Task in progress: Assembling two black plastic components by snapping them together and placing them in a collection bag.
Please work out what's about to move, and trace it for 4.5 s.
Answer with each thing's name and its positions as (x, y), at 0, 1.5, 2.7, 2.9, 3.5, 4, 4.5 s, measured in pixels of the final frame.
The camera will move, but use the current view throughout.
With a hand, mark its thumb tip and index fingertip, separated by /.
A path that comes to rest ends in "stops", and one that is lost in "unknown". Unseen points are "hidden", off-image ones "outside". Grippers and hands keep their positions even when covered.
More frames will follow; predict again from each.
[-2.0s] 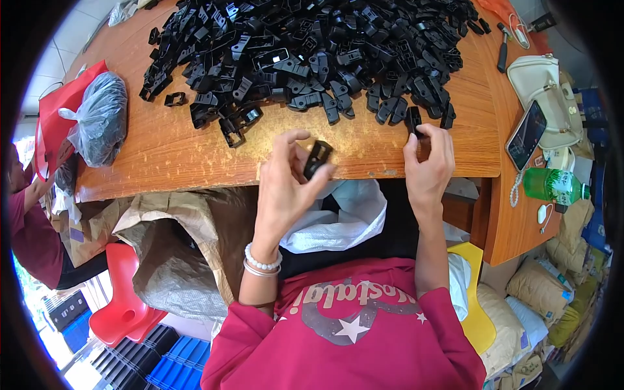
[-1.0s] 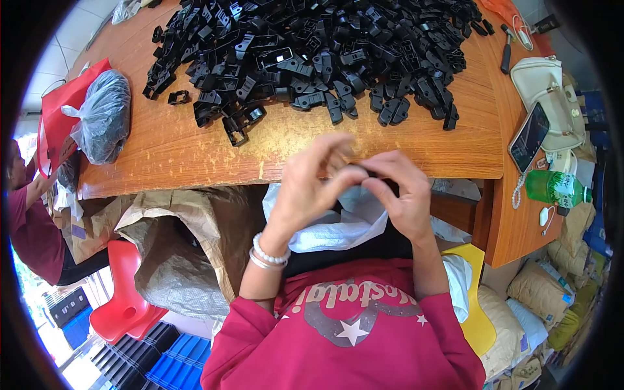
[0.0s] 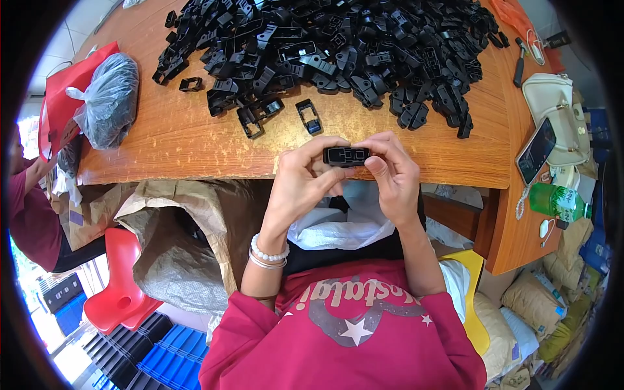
black plastic frame piece: (309, 117) (336, 144) hidden hidden hidden hidden hidden
black plastic frame piece: (268, 107) (268, 107) (327, 135) (333, 142) (340, 147) (335, 186) hidden
black plastic insert piece: hidden (368, 96) (354, 103) (364, 116) (356, 147) (349, 184) hidden
black plastic frame piece: (250, 123) (250, 123) (250, 123) (250, 123) (250, 123) (250, 123) (286, 135)
left hand: (348, 170)/(343, 147) (345, 162)/(342, 139) (334, 134)/(320, 132) (340, 150)/(322, 122) (348, 162)/(351, 141) (296, 152)/(297, 134) (287, 143)/(278, 131)
right hand: (363, 160)/(356, 146) (361, 145)/(355, 130) (346, 108)/(358, 102) (357, 128)/(362, 113) (362, 156)/(361, 138) (353, 185)/(350, 168) (406, 143)/(417, 132)

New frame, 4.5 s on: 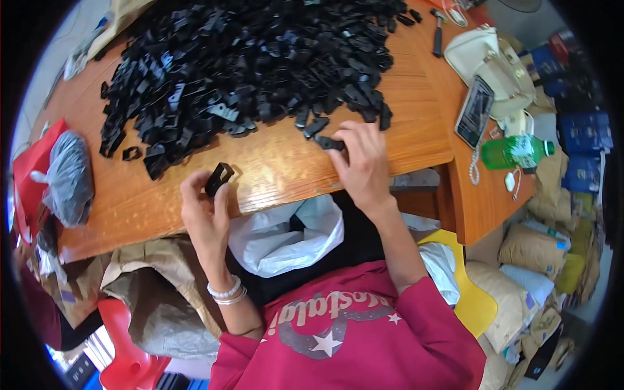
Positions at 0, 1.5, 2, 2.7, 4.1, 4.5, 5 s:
black plastic frame piece: (218, 179) (296, 223) hidden hidden hidden hidden hidden
black plastic insert piece: (330, 143) (299, 218) hidden hidden hidden hidden hidden
black plastic frame piece: hidden hidden hidden (274, 154) (278, 181) (289, 185) (295, 194)
black plastic insert piece: (315, 127) (315, 127) (317, 130) (310, 136) (287, 168) (303, 182) (304, 188)
left hand: (223, 185)/(213, 176) (199, 148)/(155, 131) (239, 153)/(212, 126) (281, 163)/(264, 147) (280, 194)/(269, 174) (292, 198)/(288, 172) (304, 204)/(297, 175)
right hand: (334, 152)/(339, 139) (313, 200)/(308, 186) (309, 134)/(318, 127) (312, 146)/(320, 129) (288, 183)/(287, 161) (309, 195)/(304, 171) (309, 196)/(302, 173)

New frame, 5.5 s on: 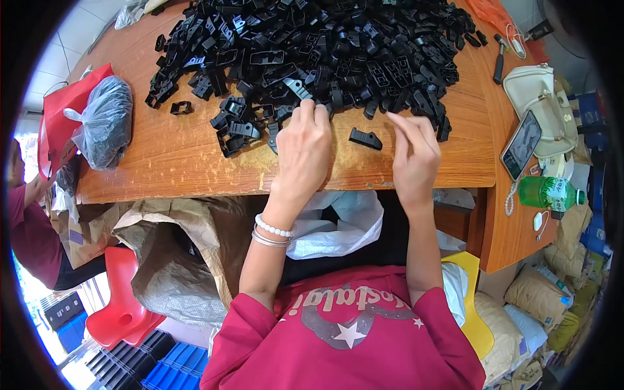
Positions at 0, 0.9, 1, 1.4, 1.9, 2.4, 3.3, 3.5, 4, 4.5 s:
black plastic frame piece: (320, 109) (346, 165) (347, 167) (356, 173) hidden hidden hidden hidden hidden hidden
black plastic frame piece: (366, 138) (366, 138) (366, 138) (366, 138) (369, 153) (357, 161) (343, 173) (330, 176) hidden hidden
black plastic insert piece: (444, 130) (444, 130) (444, 130) (444, 130) (448, 129) (413, 145) (357, 167) (345, 172) hidden hidden
black plastic frame piece: (273, 138) (273, 138) (273, 138) (273, 138) (273, 138) (273, 138) (273, 138) (273, 138) (285, 137) (316, 162)
left hand: (323, 123)/(322, 109) (357, 179)/(359, 156) (357, 182)/(360, 159) (363, 183)/(364, 150) (355, 160)/(361, 139) (362, 174)/(356, 149) (346, 186)/(348, 157) (337, 187)/(330, 155) (303, 145)/(302, 132) (324, 165)/(315, 143)
right hand: (398, 128)/(393, 118) (372, 170)/(376, 158) (371, 173)/(373, 162) (372, 179)/(377, 156) (441, 135)/(450, 120) (415, 154)/(409, 135) (358, 181)/(358, 155) (350, 181)/(348, 162) (339, 70)/(354, 44) (343, 123)/(343, 99)

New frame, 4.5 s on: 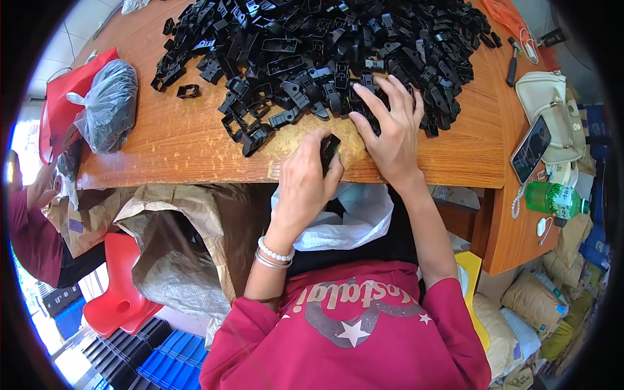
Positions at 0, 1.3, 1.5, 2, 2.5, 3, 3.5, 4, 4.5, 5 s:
black plastic frame piece: (329, 152) (342, 170) (339, 174) (335, 207) hidden hidden hidden hidden hidden hidden
black plastic insert piece: hidden (365, 166) (360, 172) (342, 202) hidden hidden hidden hidden hidden hidden
black plastic frame piece: (256, 139) (256, 139) (256, 139) (256, 139) (284, 125) (318, 135) (302, 159) (314, 169) (328, 179) hidden
black plastic insert piece: hidden hidden hidden (372, 143) (373, 143) (337, 142) (331, 143) (325, 163) (344, 174) hidden
black plastic frame piece: hidden hidden hidden hidden (295, 139) (307, 137) (319, 135) (319, 135) (319, 135) (330, 134)
left hand: (336, 155)/(328, 132) (349, 185)/(346, 158) (347, 183)/(343, 158) (264, 152)/(241, 132) (286, 137)/(273, 143) (323, 143)/(313, 131) (301, 169)/(289, 143) (317, 181)/(315, 154) (337, 187)/(331, 160) (332, 144)/(329, 138)
right hand: (358, 113)/(359, 89) (355, 177)/(362, 154) (352, 184)/(355, 158) (344, 208)/(343, 190) (378, 132)/(385, 106) (340, 156)/(347, 129) (334, 163)/(337, 142) (338, 175)/(334, 160) (345, 186)/(349, 159) (368, 138)/(384, 119)

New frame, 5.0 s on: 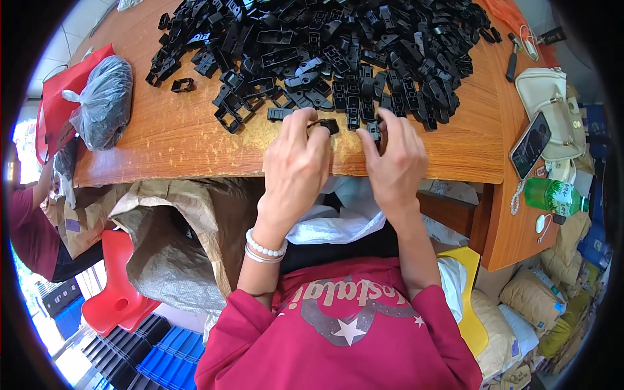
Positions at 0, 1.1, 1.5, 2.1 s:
black plastic frame piece: (325, 127) (346, 167) (335, 168) hidden
black plastic insert piece: (374, 132) (372, 148) (352, 168) hidden
left hand: (326, 137)/(323, 131) (346, 175)/(342, 151) (344, 174)/(340, 155) (283, 127)/(284, 103)
right hand: (364, 131)/(380, 111) (380, 163)/(383, 149) (358, 180)/(361, 164) (369, 155)/(361, 138)

